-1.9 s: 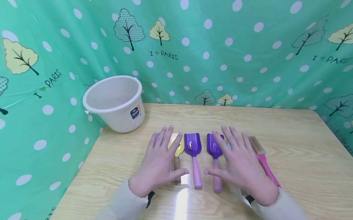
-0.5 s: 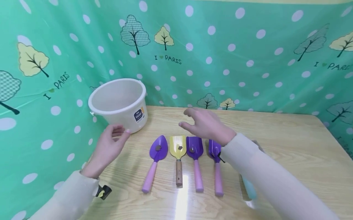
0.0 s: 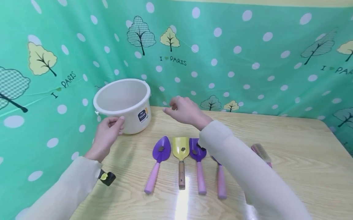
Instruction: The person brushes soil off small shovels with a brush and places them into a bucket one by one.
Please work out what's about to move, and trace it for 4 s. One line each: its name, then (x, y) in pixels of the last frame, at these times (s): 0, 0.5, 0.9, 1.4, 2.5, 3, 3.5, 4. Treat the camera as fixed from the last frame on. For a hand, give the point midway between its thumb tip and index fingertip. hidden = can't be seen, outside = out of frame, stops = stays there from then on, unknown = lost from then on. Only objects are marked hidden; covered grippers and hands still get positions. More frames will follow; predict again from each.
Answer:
white plastic bucket: (124, 106) (124, 106) (124, 105) (123, 105) (134, 107) (143, 107) (152, 107) (162, 107)
left hand: (117, 118) (110, 113) (110, 112) (110, 112) (119, 116) (129, 117) (138, 117) (148, 117)
right hand: (163, 108) (148, 101) (141, 101) (140, 103) (149, 106) (159, 108) (168, 109) (178, 110)

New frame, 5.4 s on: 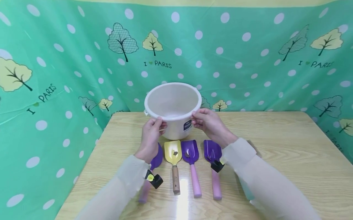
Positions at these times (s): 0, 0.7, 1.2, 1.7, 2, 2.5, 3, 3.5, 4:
white plastic bucket: (173, 111) (184, 110) (191, 110) (197, 110) stops
left hand: (160, 121) (170, 120) (177, 119) (183, 119) (183, 119) (181, 121) (167, 130) (158, 141) (150, 153)
right hand: (191, 114) (202, 114) (209, 114) (215, 115) (217, 115) (217, 116) (226, 123) (242, 132) (255, 143)

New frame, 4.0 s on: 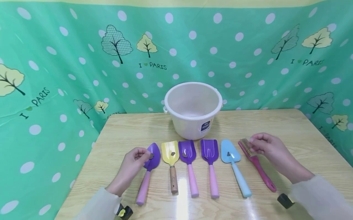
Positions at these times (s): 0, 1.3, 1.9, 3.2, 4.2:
pink hand brush: (255, 161) (255, 161) (255, 160) (257, 158) (252, 151)
left hand: (147, 154) (142, 177) (144, 180) (143, 184) (139, 185)
right hand: (250, 141) (262, 162) (260, 168) (260, 168) (258, 159)

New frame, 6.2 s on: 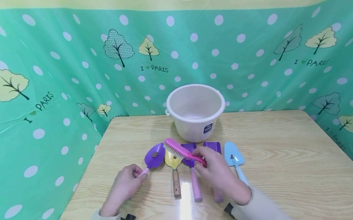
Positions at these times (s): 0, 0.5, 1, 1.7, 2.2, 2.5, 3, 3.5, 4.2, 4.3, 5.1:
pointed purple shovel with pink handle: (148, 169) (146, 171) (143, 172) (142, 173) (142, 175) (141, 177) stops
pink hand brush: (185, 153) (168, 155) (160, 160) (152, 169) (155, 167) (157, 165) (160, 160) (151, 172) (160, 161) (161, 159) (154, 170)
left hand: (142, 177) (140, 179) (137, 180) (136, 182) (135, 184) (134, 187) (133, 190) stops
right hand: (192, 161) (174, 163) (164, 168) (156, 177) (158, 174) (159, 171) (162, 166) (155, 178) (163, 168) (164, 166) (158, 175)

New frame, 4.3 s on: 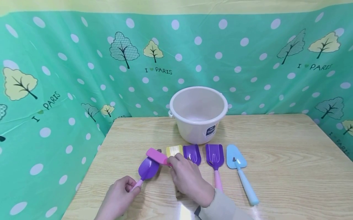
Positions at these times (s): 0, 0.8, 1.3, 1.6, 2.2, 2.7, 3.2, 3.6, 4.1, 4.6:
pointed purple shovel with pink handle: (142, 180) (142, 179) (142, 180) (143, 180) (144, 178) (148, 171) (150, 167) (153, 167) (151, 167) (149, 166)
pink hand brush: (164, 160) (156, 170) (164, 160) (166, 157) (163, 157) (163, 155) (164, 152) (163, 153) (160, 156) (159, 157)
small brown soil clump: (159, 151) (162, 158) stops
left hand: (135, 190) (135, 189) (136, 189) (136, 189) (138, 188) (144, 179) (147, 176) (151, 177) (149, 178) (147, 176)
right hand: (167, 167) (161, 175) (167, 167) (169, 163) (166, 164) (168, 163) (169, 160) (168, 161) (166, 163) (164, 164)

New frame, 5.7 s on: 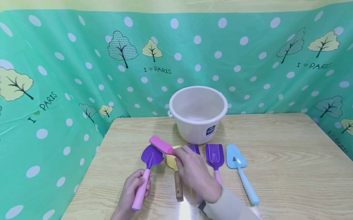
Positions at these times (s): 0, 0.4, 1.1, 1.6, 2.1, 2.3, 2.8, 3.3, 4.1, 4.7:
pointed purple shovel with pink handle: (148, 169) (148, 169) (147, 168) (147, 169) (147, 169) (147, 169) (147, 169) (146, 168) (148, 161) (150, 149)
pink hand brush: (168, 149) (171, 148) (158, 157) (162, 154) (165, 151) (167, 149) (173, 147) (175, 146) (188, 153) (203, 154)
left hand: (146, 179) (145, 179) (146, 179) (146, 179) (145, 179) (145, 180) (145, 179) (144, 178) (146, 170) (147, 158)
right hand: (171, 157) (173, 156) (163, 164) (166, 160) (169, 157) (171, 157) (176, 153) (178, 153) (192, 159) (208, 161)

